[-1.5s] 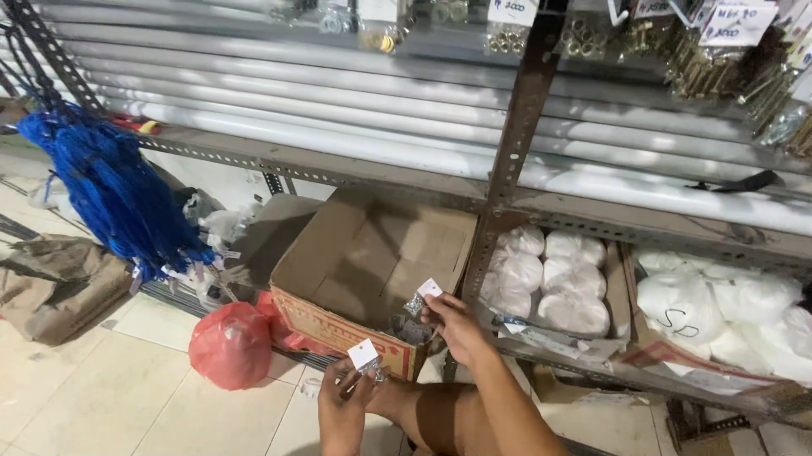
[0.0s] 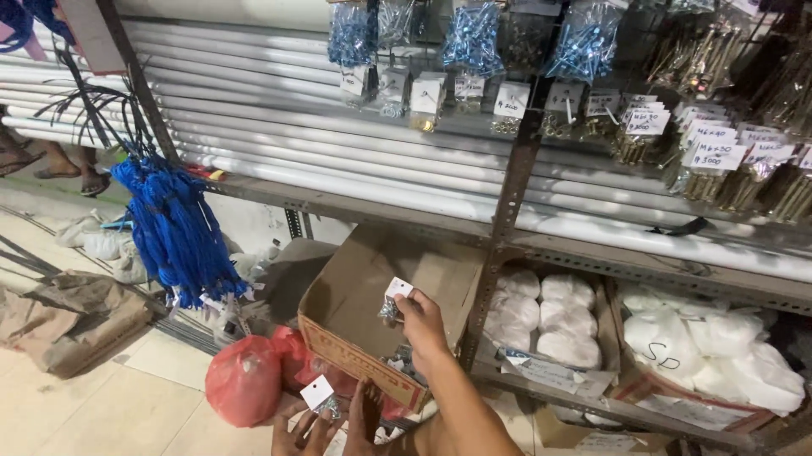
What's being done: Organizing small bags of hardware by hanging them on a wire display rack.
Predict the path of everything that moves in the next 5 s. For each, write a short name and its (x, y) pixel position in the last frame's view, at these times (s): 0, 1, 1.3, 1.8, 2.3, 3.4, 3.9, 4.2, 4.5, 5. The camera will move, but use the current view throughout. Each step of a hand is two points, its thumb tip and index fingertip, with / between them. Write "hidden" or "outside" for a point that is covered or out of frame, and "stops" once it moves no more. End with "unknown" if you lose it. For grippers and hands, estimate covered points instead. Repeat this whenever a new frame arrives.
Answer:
small screw bag with white card: (321, 398) (379, 379) (382, 370) (405, 328) (434, 231) outside outside outside outside outside
small screw bag with white card: (395, 298) (436, 302) (437, 303) (435, 322) (481, 224) outside outside outside outside hidden
left hand: (323, 420)/(306, 409) (375, 395)/(366, 386) (381, 387)/(372, 376) (398, 333)/(395, 332) (429, 234)/(422, 228) outside outside outside outside outside
right hand: (397, 299)/(393, 299) (440, 303)/(443, 300) (437, 305)/(441, 298) (439, 326)/(439, 318) (485, 225)/(495, 213) outside outside outside outside outside

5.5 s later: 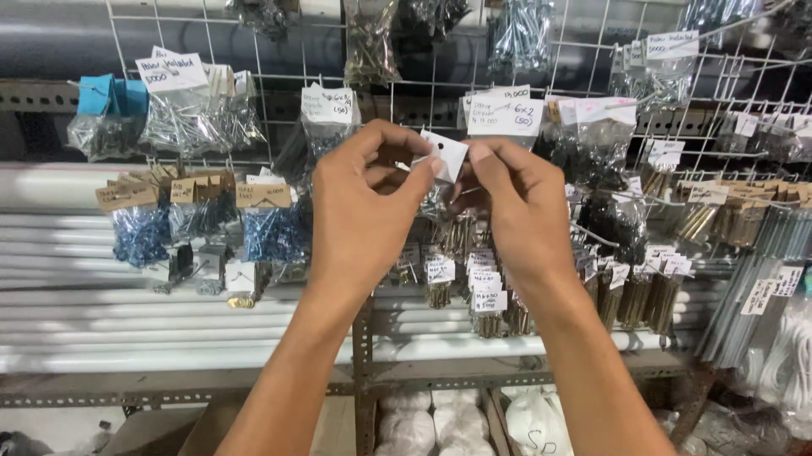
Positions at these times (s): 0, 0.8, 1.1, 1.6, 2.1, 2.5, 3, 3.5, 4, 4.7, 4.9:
small screw bag with white card: (439, 167) (437, 167) (441, 162) (439, 165) (434, 169) (435, 149) (440, 159) (440, 159) hidden hidden hidden
left hand: (434, 170)/(427, 157) (437, 168)/(434, 163) (434, 160)/(438, 151) (432, 164)/(436, 160) (420, 178)/(421, 155) (428, 172)/(429, 142) (413, 230)/(412, 181) (293, 338)/(277, 281) (228, 453)/(209, 406) outside outside
right hand: (478, 150)/(455, 152) (447, 162)/(446, 155) (457, 158)/(450, 156) (450, 165)/(445, 153) (445, 170)/(442, 159) (451, 162)/(448, 142) (436, 208)/(434, 174) (333, 324)/(332, 284) (279, 419)/(282, 382) outside outside

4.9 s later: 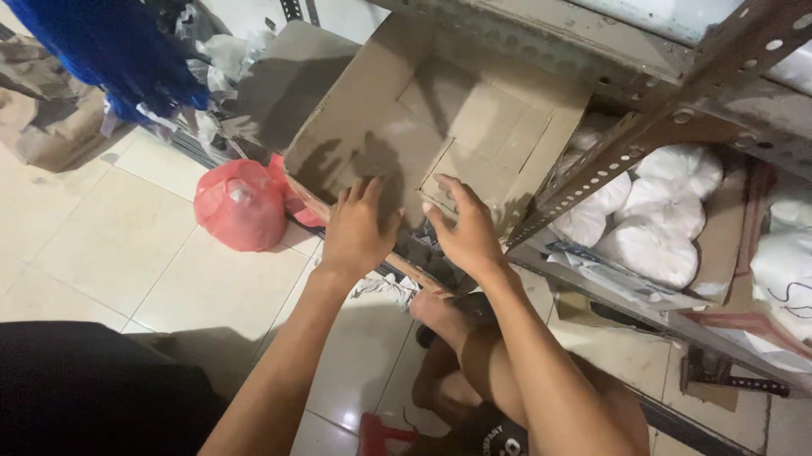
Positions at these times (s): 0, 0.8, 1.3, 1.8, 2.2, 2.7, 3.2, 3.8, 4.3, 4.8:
small screw bag with white card: hidden hidden hidden hidden (415, 223) (406, 212) (415, 216) (418, 218) (419, 207) (472, 231)
small screw bag with white card: hidden hidden hidden hidden (441, 236) (447, 227) (448, 225) (440, 221) (440, 212) (515, 235)
left hand: (402, 216)/(383, 182) (413, 258)/(408, 249) (422, 259)/(420, 254) (417, 252)/(418, 244) (420, 224)/(418, 220) (380, 207)/(398, 213) (412, 219)/(415, 217) (401, 219)/(409, 213) (418, 219)/(408, 202) (462, 285)/(458, 232)
right hand: (427, 206)/(438, 176) (445, 265)/(446, 260) (437, 280)/(439, 266) (434, 261)/(437, 256) (431, 248)/(441, 235) (437, 232)/(462, 227) (436, 223)/(460, 221) (441, 225)/(451, 223) (442, 216)/(445, 215) (523, 281)/(516, 246)

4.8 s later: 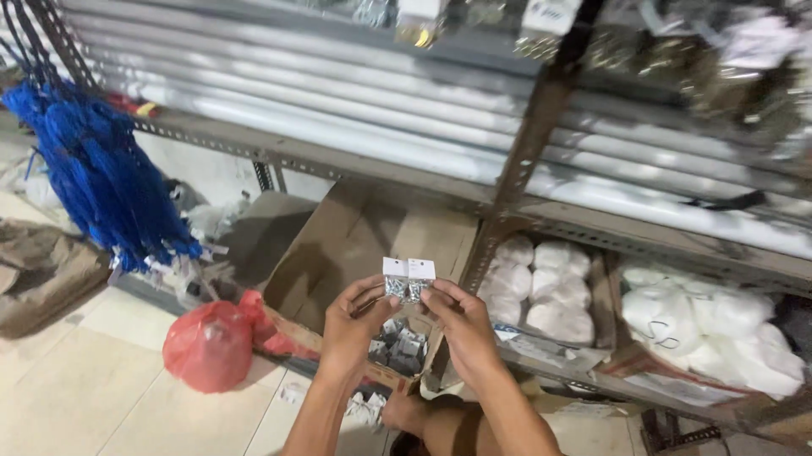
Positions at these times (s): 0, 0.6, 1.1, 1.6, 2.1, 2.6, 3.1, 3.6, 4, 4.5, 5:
small screw bag with white card: (395, 276) (500, 274) hidden hidden hidden hidden hidden hidden hidden hidden hidden
small screw bag with white card: (420, 277) (525, 255) outside hidden outside outside hidden hidden outside outside hidden
left hand: (393, 306)/(388, 280) (483, 290)/(463, 241) (752, 191)/(694, 71) outside outside outside unknown
right hand: (427, 300)/(425, 286) (532, 285)/(535, 259) outside outside outside outside unknown

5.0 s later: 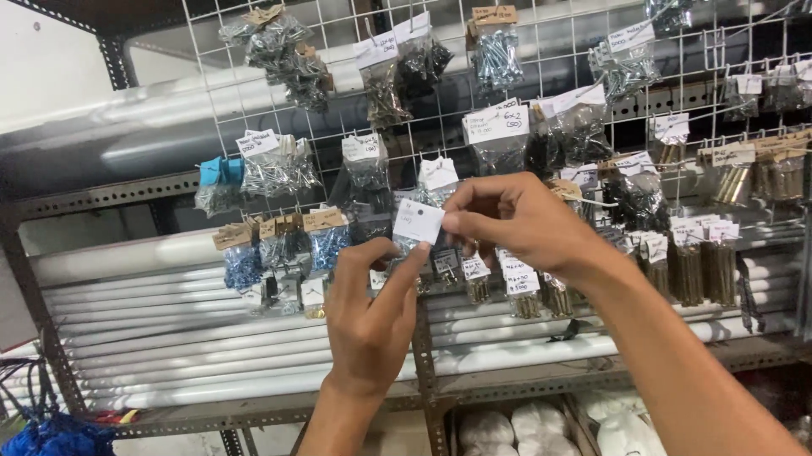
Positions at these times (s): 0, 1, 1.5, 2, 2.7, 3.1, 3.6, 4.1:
small screw bag with white card: (415, 231) (441, 184) (438, 190) (431, 191) (431, 191) hidden hidden hidden
left hand: (408, 274)/(425, 246) (429, 231)/(437, 181) (436, 244)/(435, 199) (425, 265)/(424, 206) (352, 336)/(367, 282) (260, 353)/(268, 312) (164, 402)/(210, 371) outside
right hand: (443, 226)/(446, 234) (460, 171)/(450, 175) (452, 180)/(458, 169) (451, 202)/(444, 186) (371, 339)/(371, 309) (350, 386)/(350, 355) (356, 446)/(352, 425) outside/(356, 449)

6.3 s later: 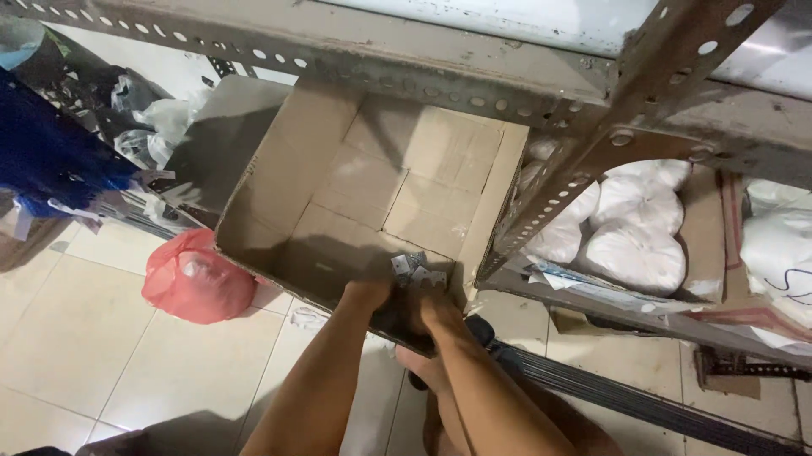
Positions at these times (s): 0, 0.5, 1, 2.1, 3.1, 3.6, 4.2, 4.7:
small hardware bags with white cards: hidden hidden (373, 249) (356, 270) (355, 263) (356, 271) (397, 286) (410, 296)
small hardware bags with white cards: hidden hidden (412, 252) (390, 222) (387, 226) (379, 236) (384, 218) (386, 217)
left hand: (387, 277)/(387, 270) (382, 277)/(378, 273) (363, 243)/(367, 239) (360, 253)/(350, 247) (363, 238)/(350, 243) (325, 240)/(352, 240) (399, 274)/(407, 267) (402, 285)/(409, 267)
right hand: (430, 284)/(424, 269) (419, 288)/(421, 284) (417, 239)/(418, 239) (386, 227)/(387, 196) (390, 247)/(378, 231) (394, 250)/(390, 231) (399, 232)/(398, 214) (402, 231)/(401, 213)

